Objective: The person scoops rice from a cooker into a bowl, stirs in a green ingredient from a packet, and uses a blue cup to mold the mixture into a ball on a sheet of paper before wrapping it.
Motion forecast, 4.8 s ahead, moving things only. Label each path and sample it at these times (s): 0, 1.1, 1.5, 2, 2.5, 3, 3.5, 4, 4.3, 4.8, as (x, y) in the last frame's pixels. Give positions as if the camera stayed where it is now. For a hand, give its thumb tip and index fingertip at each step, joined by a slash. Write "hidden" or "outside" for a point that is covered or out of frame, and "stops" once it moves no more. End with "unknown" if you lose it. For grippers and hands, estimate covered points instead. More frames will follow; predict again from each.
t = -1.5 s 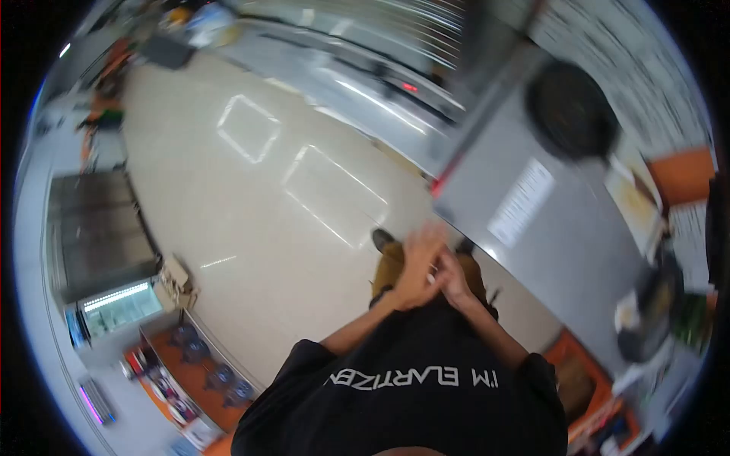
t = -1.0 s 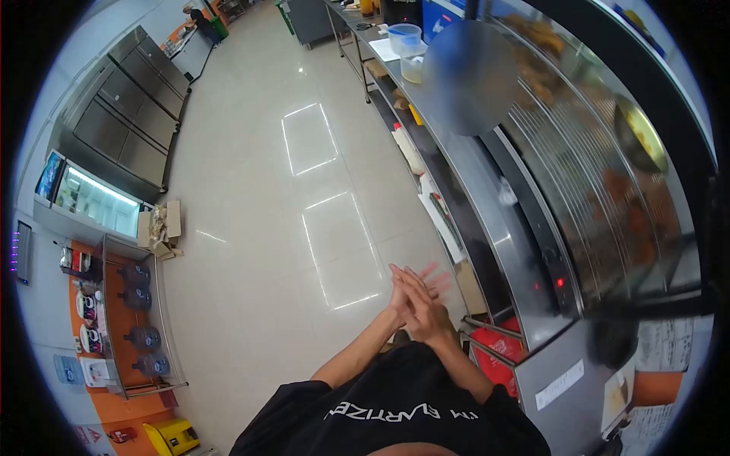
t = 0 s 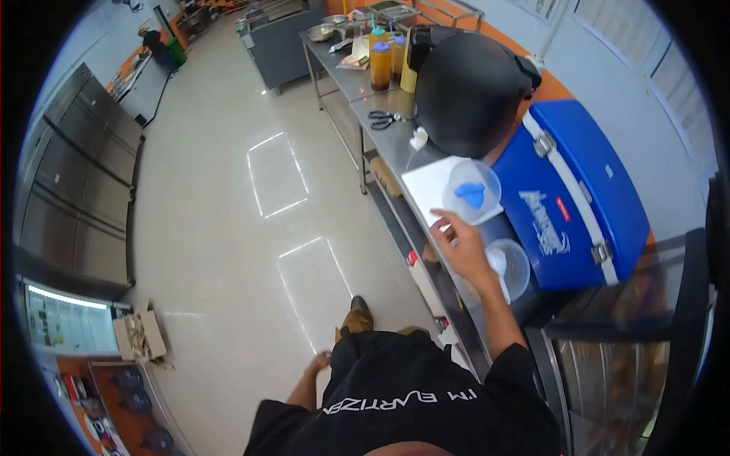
rice cooker lid: (473, 80) (462, 29) (537, 42) (534, 50) (531, 59) (531, 36) stops
blue plastic scoop: (470, 195) (470, 195) (470, 195) (470, 195) (470, 195) (474, 197) (579, 174) (576, 122) (579, 128) (579, 128)
left hand: (334, 357)/(335, 354) (382, 69)/(386, 73) (401, 61)/(407, 64) unknown
right hand: (436, 231)/(435, 215) (444, 23)/(429, 13) outside unknown

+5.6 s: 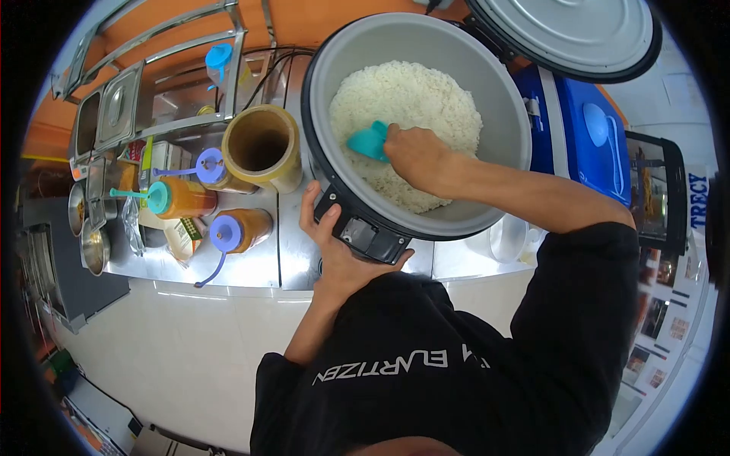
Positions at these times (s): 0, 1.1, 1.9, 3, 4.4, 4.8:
teal plastic scoop: (372, 141) (398, 152) (555, 237) (498, 240) (379, 82) (348, 129)
right hand: (406, 153)/(405, 145) (448, 160)/(466, 165) (563, 267)/(554, 258) (517, 250)/(514, 246) (411, 102)/(413, 104) (386, 152)/(386, 152)

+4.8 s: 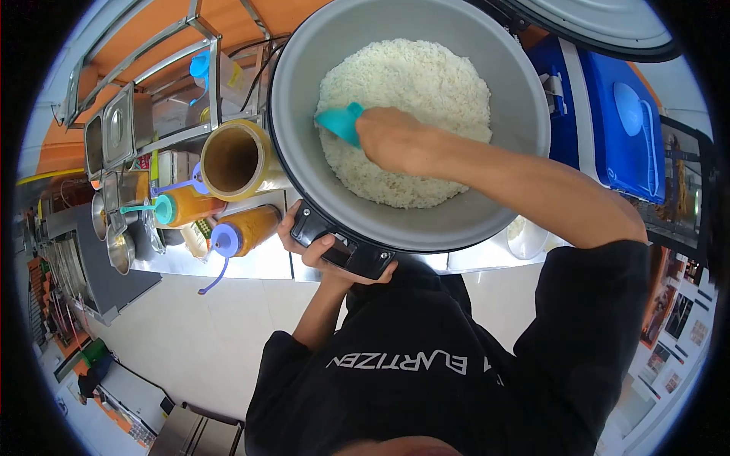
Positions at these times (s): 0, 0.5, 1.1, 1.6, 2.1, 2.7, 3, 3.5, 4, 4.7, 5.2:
teal plastic scoop: (342, 122) (372, 169) (423, 147) (577, 245) (533, 237) (545, 231) (547, 237) (529, 218) (535, 215) (524, 234) (547, 234)
clear plastic bowl: (525, 237) (525, 237) (525, 237) (525, 237) (525, 237) (525, 237) (525, 237) (528, 225) (525, 224) (534, 225) (529, 222)
right hand: (380, 149)/(381, 148) (420, 168)/(442, 171) (480, 160)/(468, 159) (581, 280)/(574, 266) (542, 259)/(545, 240) (556, 248)/(554, 229) (563, 250)/(556, 230) (543, 234)/(544, 219) (545, 232)/(549, 212) (541, 245)/(534, 242) (566, 251)/(556, 240)

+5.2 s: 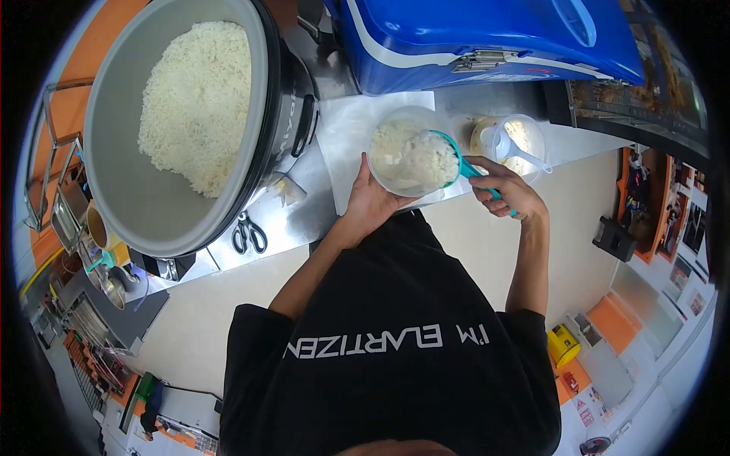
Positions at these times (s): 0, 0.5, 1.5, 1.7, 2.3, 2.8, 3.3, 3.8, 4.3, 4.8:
teal plastic scoop: (439, 161) (437, 146) (398, 168) (394, 171) (451, 169) (469, 184) (447, 163) (403, 170) (395, 173) (157, 207)
clear plastic bowl: (411, 152) (410, 152) (413, 149) (410, 150) (406, 153) (404, 165) (418, 162) (411, 156) (410, 153) (402, 154)
left hand: (362, 151)/(403, 148) (360, 151)/(401, 148) (361, 150)/(405, 150) (358, 154)/(402, 153) (358, 149)/(400, 148) (363, 155)/(396, 155) (371, 151)/(408, 154) (365, 150)/(398, 153) (361, 151)/(394, 156) (298, 235)/(319, 218)
right hand: (475, 181)/(463, 165) (467, 175)/(471, 141) (417, 182)/(425, 178) (418, 179)/(425, 177) (474, 191)/(460, 180) (489, 205)/(473, 192) (464, 200)/(470, 165) (430, 191)/(424, 159) (429, 181)/(418, 152) (227, 255)/(193, 177)

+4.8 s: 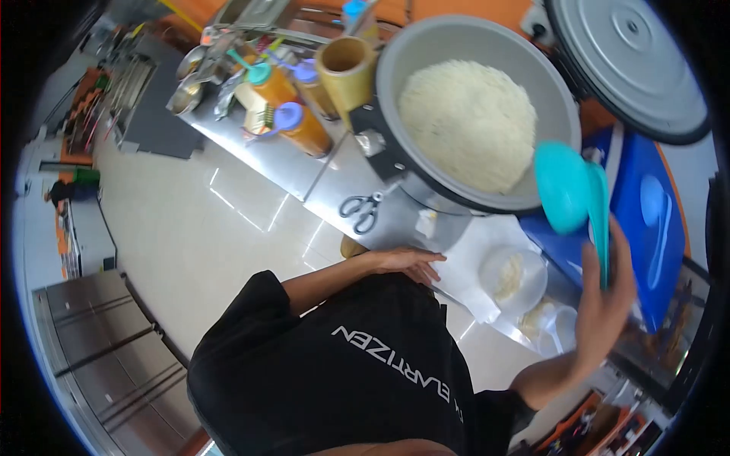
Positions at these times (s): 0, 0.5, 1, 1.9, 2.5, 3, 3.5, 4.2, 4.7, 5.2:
teal plastic scoop: (573, 192) (442, 139) stops
lime green measuring spoon: (269, 50) (269, 50) (269, 50) (235, 160) (243, 187) (249, 182) (259, 188) (302, 244) (306, 245) (338, 256)
silver foil packet: (226, 95) (226, 95) (226, 95) (226, 95) (234, 92) (218, 110) (235, 136) (273, 200) (275, 253) (301, 253)
left hand: (437, 256)/(446, 260) (271, 178)/(275, 173) (239, 60)/(237, 57) (209, 163)/(212, 164) (217, 98)/(230, 98) (209, 120)/(217, 116) (216, 151)/(230, 140) (244, 209)/(261, 196) (248, 262)/(264, 249) (261, 255)/(280, 246)
right hand: (593, 247)/(607, 220) (257, 180)/(260, 153) (285, 215)/(298, 194) (229, 157)/(219, 137) (220, 188)/(222, 160) (219, 171)/(224, 148) (213, 176)/(226, 151) (267, 237)/(258, 222) (280, 272)/(281, 263) (306, 285)/(316, 277)

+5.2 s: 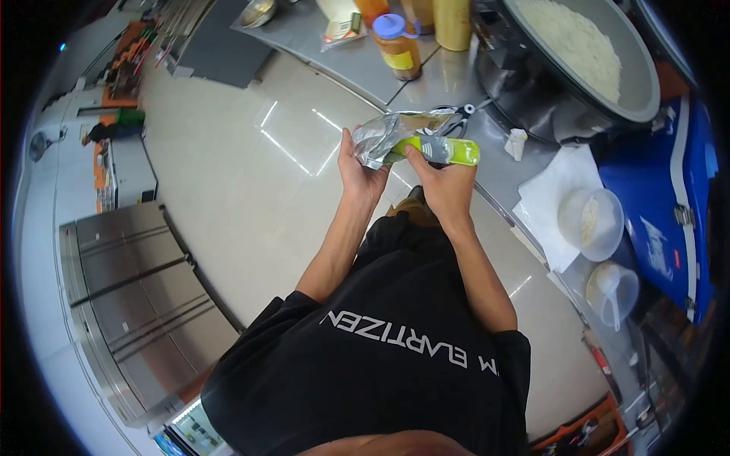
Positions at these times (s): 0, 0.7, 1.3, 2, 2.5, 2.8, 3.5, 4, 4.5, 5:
lime green measuring spoon: (431, 149) (555, 181) (577, 221) (621, 252) (629, 253) (629, 259) (627, 256) (605, 224) (577, 191) (598, 214)
silver foil packet: (394, 133) (520, 132) (535, 145) (550, 170) (555, 178) (565, 181) (567, 172) (574, 175) stops
left hand: (345, 131)/(370, 124) (476, 102)/(491, 111) (493, 112)/(507, 126) (505, 134)/(518, 144) (506, 141)/(522, 153) (515, 144)/(531, 156) (515, 138)/(534, 153) (524, 135)/(537, 153) stops
right hand: (408, 151)/(418, 147) (548, 172)/(546, 177) (576, 221)/(576, 235) (620, 251)/(617, 256) (627, 251)/(624, 254) (622, 257)/(622, 261) (627, 253)/(628, 258) (597, 217)/(602, 215) (567, 184)/(573, 179) (597, 206)/(596, 208)

